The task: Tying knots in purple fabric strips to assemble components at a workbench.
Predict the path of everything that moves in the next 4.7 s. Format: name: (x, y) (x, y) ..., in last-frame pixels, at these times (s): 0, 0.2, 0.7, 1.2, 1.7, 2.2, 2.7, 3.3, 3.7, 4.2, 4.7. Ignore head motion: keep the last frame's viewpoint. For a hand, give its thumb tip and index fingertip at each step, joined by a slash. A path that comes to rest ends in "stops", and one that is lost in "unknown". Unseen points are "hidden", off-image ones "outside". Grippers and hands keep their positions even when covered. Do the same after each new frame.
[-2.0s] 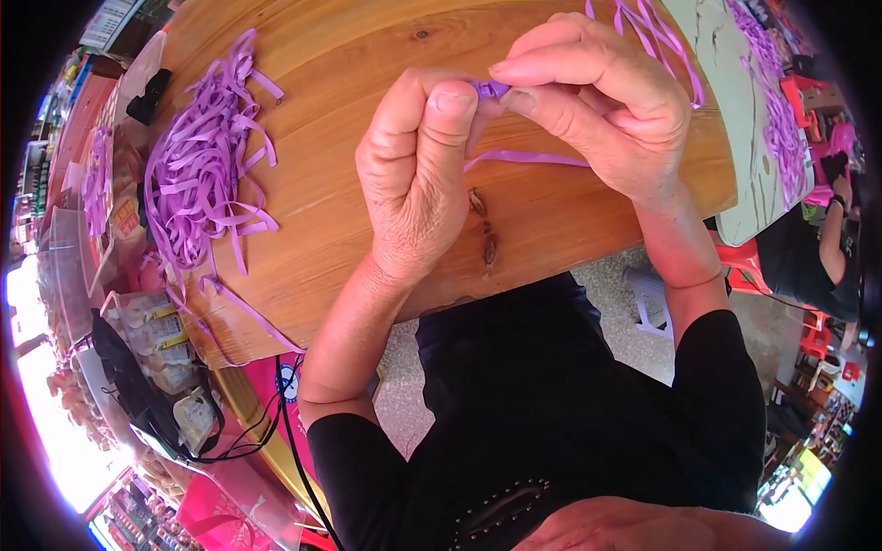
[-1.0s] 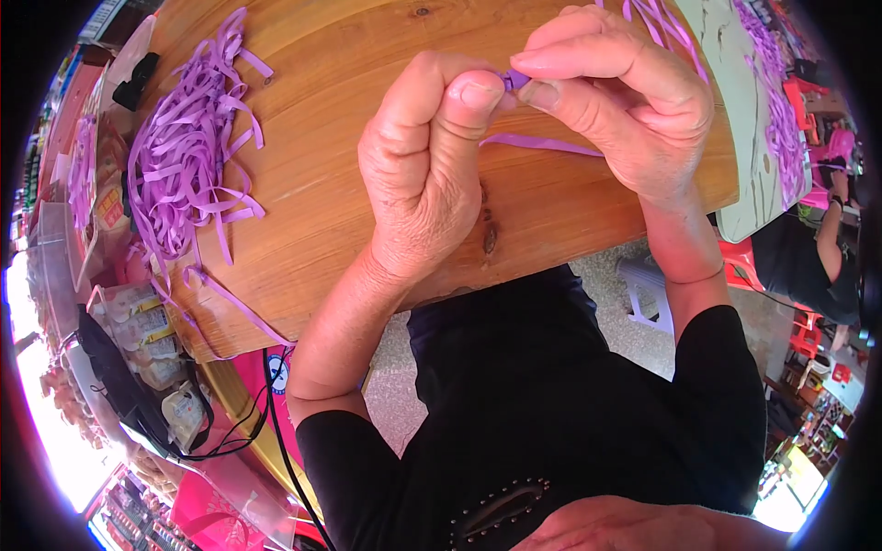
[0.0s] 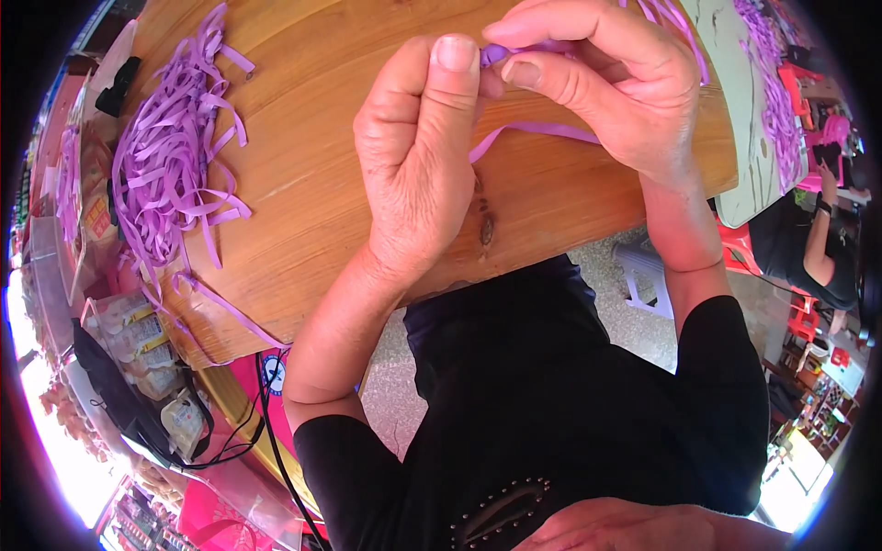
purple fabric strip with clasp ends: (493, 55) (503, 55) (505, 47) (510, 56) (513, 62) (517, 74) (530, 86) (538, 108) (539, 97) (540, 94) (532, 86)
left hand: (455, 41)/(497, 72) (461, 41)/(503, 74) (505, 67)/(512, 65) (501, 87)/(501, 76) (507, 85)/(502, 78) (504, 91)/(520, 81) (506, 77)/(546, 136) (532, 122)/(542, 116) (536, 111)/(545, 115) (521, 103)/(544, 120) (492, 81)/(536, 150)
right hand: (522, 69)/(514, 35) (527, 58)/(513, 18) (548, 57)/(528, 20) (548, 63)/(526, 17) (550, 67)/(534, 35) (541, 83)/(530, 57) (567, 102)/(553, 65) (571, 104)/(568, 75) (558, 115)/(553, 82) (574, 110)/(544, 73) (557, 100)/(537, 55)

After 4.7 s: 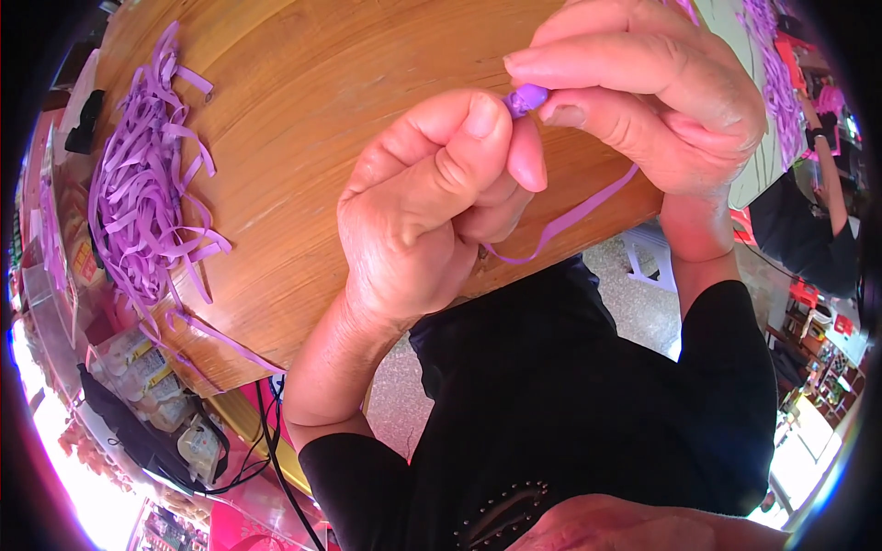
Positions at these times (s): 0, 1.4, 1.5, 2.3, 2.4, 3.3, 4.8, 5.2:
purple fabric strip with clasp ends: (525, 99) (520, 107) (522, 108) (484, 69) (481, 73) (499, 97) (469, 73) (479, 75)
left hand: (474, 94)/(533, 177) (507, 125)/(501, 118) (505, 126)/(500, 114) (473, 85)/(458, 94) (468, 91)/(454, 99) (496, 108)/(478, 105) (450, 92)/(479, 97) (458, 88)/(496, 109)
right hand: (557, 112)/(531, 61) (546, 111)/(539, 75) (547, 110)/(540, 75) (535, 89)/(483, 5) (547, 101)/outside (550, 117)/(537, 60) (558, 112)/(523, 39) (561, 73)/(543, 40)

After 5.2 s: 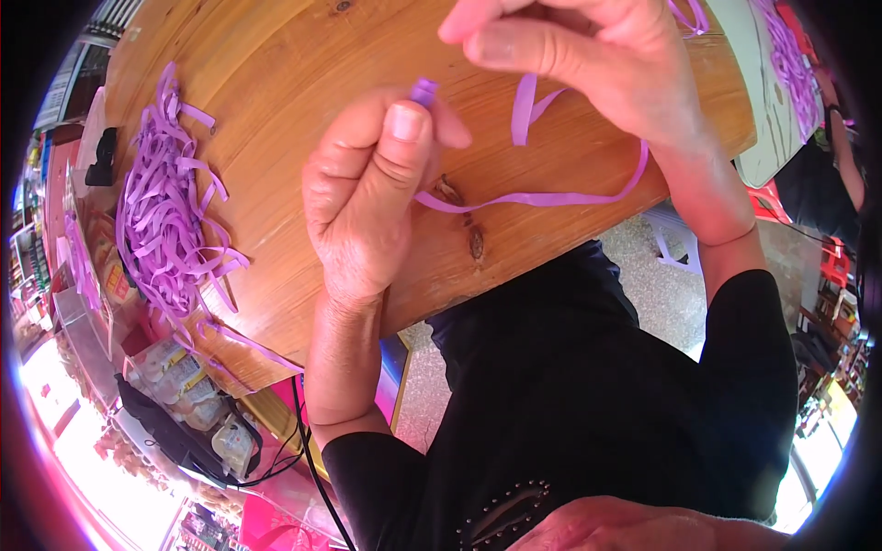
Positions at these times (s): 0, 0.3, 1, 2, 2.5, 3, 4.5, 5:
purple fabric strip with clasp ends: (423, 92) (401, 84) (375, 80) (437, 159) (423, 104) (451, 76) (481, 114) (490, 119)
left hand: (410, 106)/(457, 118) (388, 95)/(446, 106) (409, 100)/(419, 88) (459, 137)/(449, 117) (455, 114)/(433, 77) (425, 107)/(410, 67) (468, 126)/(462, 109) (473, 126)/(471, 113)
right hand: (500, 75)/(467, 48) (518, 83)/(448, 4) (503, 89)/(456, 42) (520, 127)/(473, 74) (543, 122)/(511, 83) (541, 109)/(518, 83) (527, 116)/(501, 86) (529, 129)/(507, 101)

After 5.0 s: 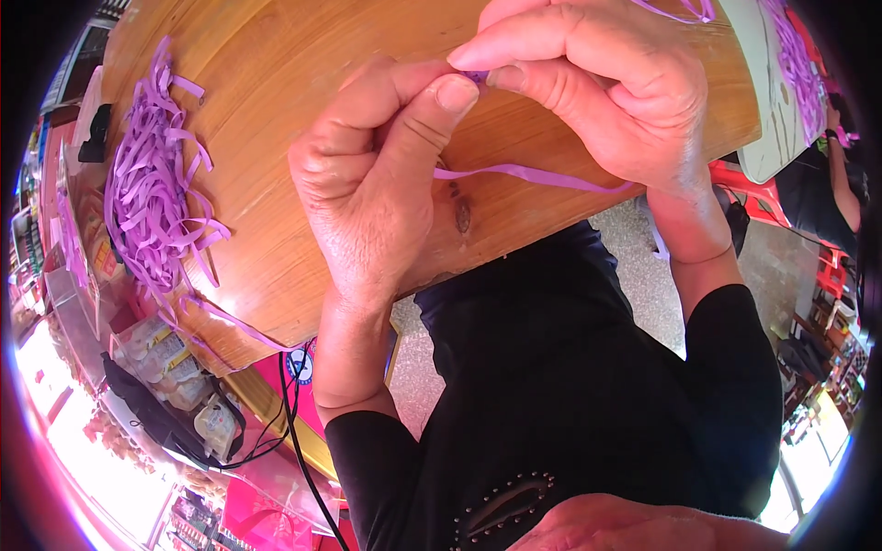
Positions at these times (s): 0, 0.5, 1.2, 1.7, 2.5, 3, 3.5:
purple fabric strip with clasp ends: (474, 74) (467, 63) (479, 79) (481, 92) (502, 120) (546, 161) (520, 97)
left hand: (458, 85)/(456, 71) (446, 82)/(451, 67) (470, 97)/(451, 64) (478, 110)/(459, 73) (514, 142)/(478, 105) (497, 178)/(509, 135) (529, 121)/(503, 100)
right hand: (515, 83)/(490, 51) (514, 77)/(471, 31) (525, 81)/(489, 32) (517, 88)/(497, 63) (513, 134)/(505, 83) (526, 119)/(545, 120) (531, 97)/(530, 87)

